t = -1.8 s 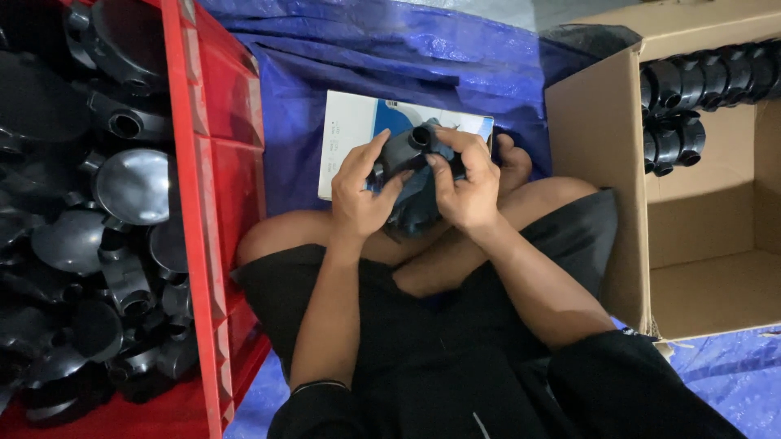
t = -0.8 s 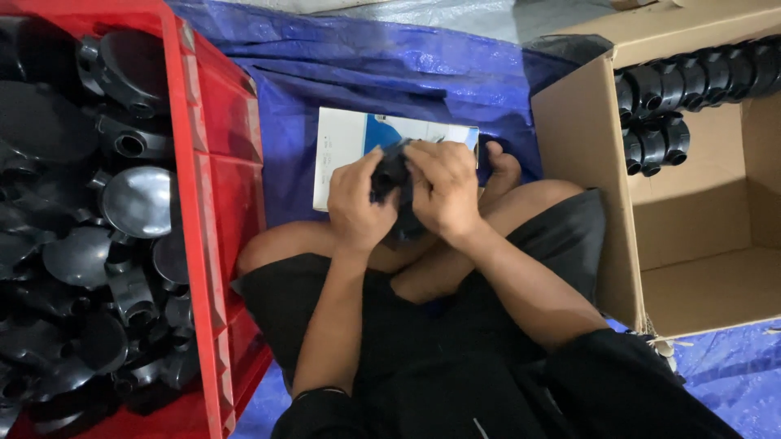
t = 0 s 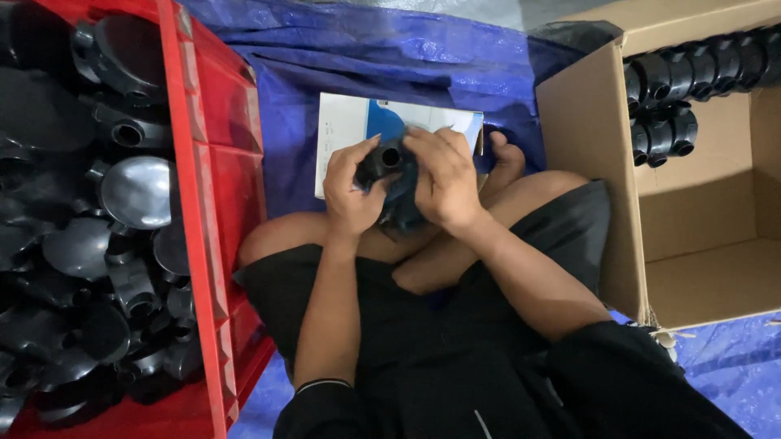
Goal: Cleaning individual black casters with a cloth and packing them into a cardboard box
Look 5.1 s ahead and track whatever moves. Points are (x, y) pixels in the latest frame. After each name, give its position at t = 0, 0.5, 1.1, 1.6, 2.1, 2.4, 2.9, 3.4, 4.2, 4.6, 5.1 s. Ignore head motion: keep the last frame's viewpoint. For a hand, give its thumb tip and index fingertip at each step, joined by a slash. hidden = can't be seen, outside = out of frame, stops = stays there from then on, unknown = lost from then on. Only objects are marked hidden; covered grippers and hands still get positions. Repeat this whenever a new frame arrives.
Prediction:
black plastic caster: (386, 163) (383, 161) (385, 163) (385, 158) (394, 155) (393, 164) (398, 168) (401, 152) stops
dark blue-grey cloth: (404, 201) (401, 201) (403, 200) (401, 200) (402, 197) (409, 194) (412, 195) (415, 188) (415, 164) (414, 185) (410, 175)
left hand: (389, 166)/(375, 137) (394, 169)/(379, 140) (394, 170)/(376, 140) (397, 165)/(373, 135) (402, 168)/(378, 137) (405, 173)/(388, 136) (397, 176)/(387, 147) (403, 165)/(391, 135) (411, 165)/(395, 152) (417, 166)/(415, 158) (408, 167)/(399, 153)
right hand: (421, 149)/(405, 138) (408, 155)/(398, 147) (425, 151)/(411, 144) (408, 162)/(404, 151) (421, 168)/(411, 163) (421, 158)/(418, 145) (423, 156)/(415, 141) (425, 148)/(434, 137) (413, 168)/(401, 156) (427, 145)/(412, 138) (417, 166)/(402, 161)

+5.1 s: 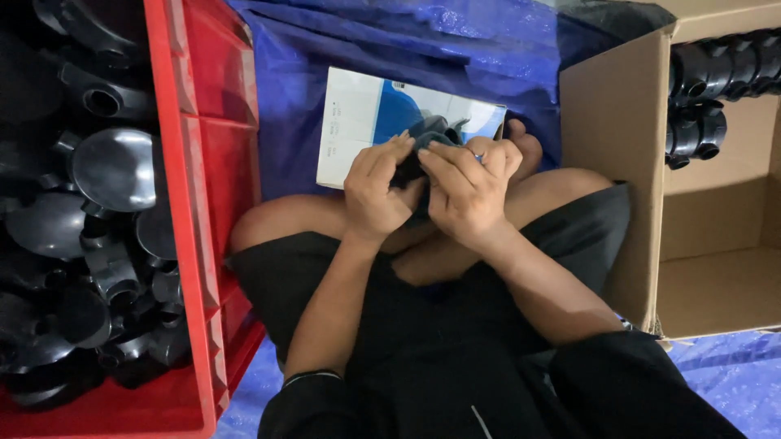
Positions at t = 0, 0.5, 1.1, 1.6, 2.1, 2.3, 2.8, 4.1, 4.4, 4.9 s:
dark blue-grey cloth: (427, 171) (424, 179) (422, 177) (425, 176) (421, 193) (432, 174) (428, 171) (432, 185) stops
left hand: (424, 160)/(416, 144) (418, 167)/(418, 127) (409, 165)/(408, 137) (417, 164)/(409, 144) (417, 154)/(407, 128) (425, 165)/(414, 126) (413, 156)/(408, 122) (426, 167)/(424, 150) (437, 158)/(432, 122) (431, 155)/(429, 138)
right hand: (436, 162)/(420, 154) (443, 151)/(429, 140) (438, 165)/(419, 163) (441, 158)/(428, 160) (437, 174)/(431, 175) (446, 156)/(452, 134) (422, 173)/(427, 163) (451, 153)/(444, 145) (439, 166)/(434, 157) (446, 159)/(439, 150)

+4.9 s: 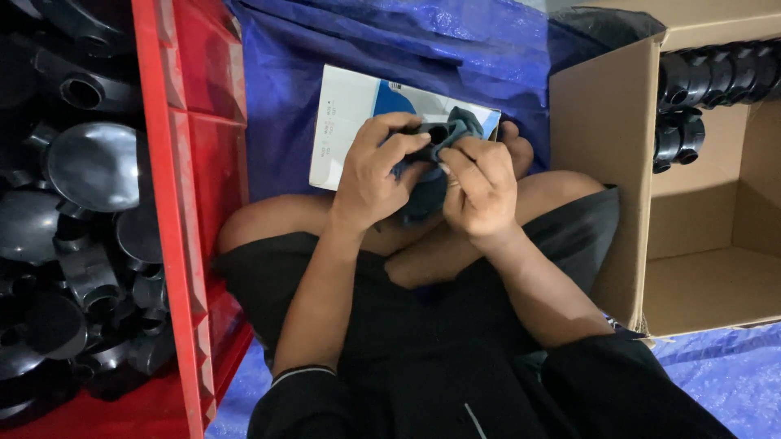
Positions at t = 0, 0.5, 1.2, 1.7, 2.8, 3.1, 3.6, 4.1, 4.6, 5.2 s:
black plastic caster: (426, 143) (422, 154) (412, 146) (403, 154) (394, 165) (397, 164) (399, 170) (401, 166) (394, 160) (403, 152)
dark blue-grey cloth: (433, 182) (439, 173) (425, 180) (421, 194) (414, 205) (414, 210) (415, 210) (434, 142) (426, 136) (427, 187)
left hand: (430, 156)/(429, 139) (426, 171)/(425, 136) (407, 166)/(404, 165) (414, 166)/(394, 124) (410, 172)/(395, 132) (416, 165)/(397, 131) (421, 180)/(405, 134) (420, 175)/(406, 134) (397, 167)/(394, 130) (417, 160)/(400, 115)
right hand: (448, 160)/(440, 152) (457, 150)/(448, 144) (447, 152)/(436, 142) (424, 147)/(423, 128) (399, 181)/(397, 134) (407, 168)/(412, 119) (398, 187)/(409, 129) (399, 211)/(397, 153) (415, 169)/(401, 158) (433, 159)/(445, 153)

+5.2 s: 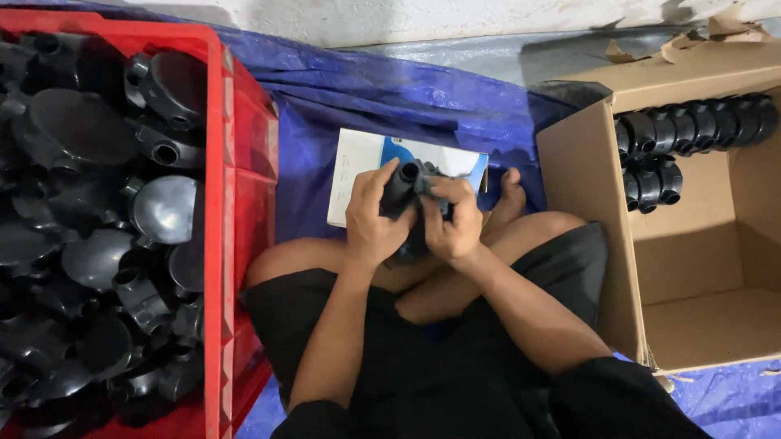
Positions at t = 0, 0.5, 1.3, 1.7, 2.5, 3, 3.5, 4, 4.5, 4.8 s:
dark blue-grey cloth: (421, 217) (419, 230) (419, 231) (421, 217) (414, 190) (418, 183) (430, 196) (427, 196) (423, 183) (429, 226)
left hand: (412, 196)/(395, 159) (400, 204)/(410, 177) (401, 230)/(404, 195) (407, 221)/(388, 166) (409, 221)/(382, 161) (404, 216)/(384, 167) (411, 211)/(392, 166) (416, 224)/(402, 155) (408, 213)/(388, 167) (420, 216)/(389, 164)
right hand: (425, 195)/(434, 189) (435, 185)/(423, 178) (435, 209)/(405, 184) (418, 216)/(397, 202) (384, 228)/(378, 199) (381, 242)/(382, 205) (394, 237)/(393, 204) (395, 230)/(391, 204) (395, 242)/(397, 206) (436, 191)/(433, 172)

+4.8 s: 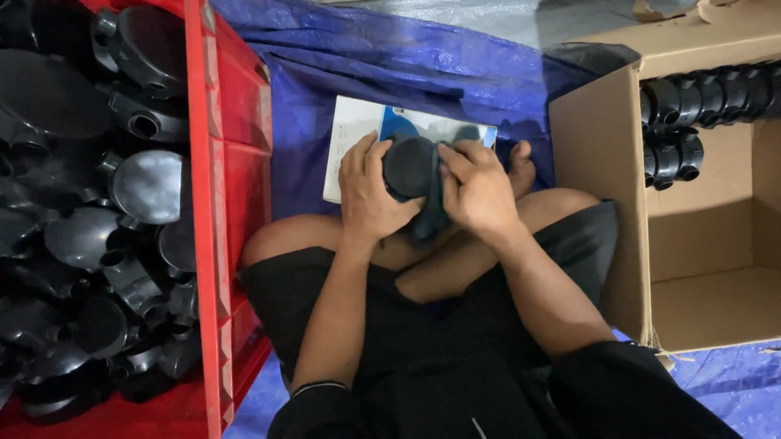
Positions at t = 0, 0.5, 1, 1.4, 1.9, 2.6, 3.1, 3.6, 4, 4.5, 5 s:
dark blue-grey cloth: (432, 205) (420, 217) (420, 220) (424, 221) (418, 217) (420, 219) (421, 219) (430, 217) (425, 225) (407, 196) (412, 204)
left hand: (422, 195)/(390, 138) (400, 209)/(398, 141) (407, 203)/(395, 144) (411, 207)/(398, 140) (404, 204)/(391, 138) (406, 205)/(391, 131) (411, 208)/(397, 134) (418, 208)/(396, 135) (417, 205)/(397, 136) (412, 211)/(387, 135) (415, 215)/(391, 139)
right hand: (440, 167)/(437, 147) (412, 193)/(406, 170) (407, 201)/(400, 185) (419, 186)/(412, 171) (400, 200)/(393, 191) (403, 190)/(394, 180) (408, 162)/(401, 151) (432, 154)/(432, 144) (421, 199)/(423, 195) (390, 199)/(388, 184) (404, 178)/(396, 172)

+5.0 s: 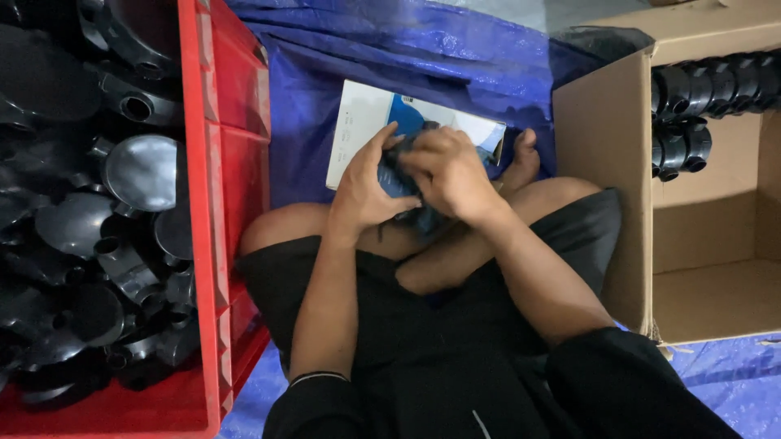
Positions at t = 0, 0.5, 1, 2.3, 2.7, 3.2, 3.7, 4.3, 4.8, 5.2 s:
dark blue-grey cloth: (415, 193) (422, 192) (423, 208) (437, 212) (435, 212) (428, 214) (427, 212) (434, 210) stops
left hand: (418, 204)/(394, 125) (421, 198)/(400, 134) (405, 192)/(403, 126) (416, 187)/(398, 124) (422, 213)/(395, 130) (422, 199)/(391, 129) (419, 195)/(398, 125) (426, 200)/(398, 121) stops
right hand: (407, 166)/(399, 160) (402, 177)/(395, 176) (410, 166)/(404, 155) (418, 180)/(422, 173) (414, 164)/(410, 159) (410, 180)/(408, 173) (403, 187)/(402, 169) (427, 142)/(430, 133) (425, 148)/(429, 141) (426, 148)/(428, 143)

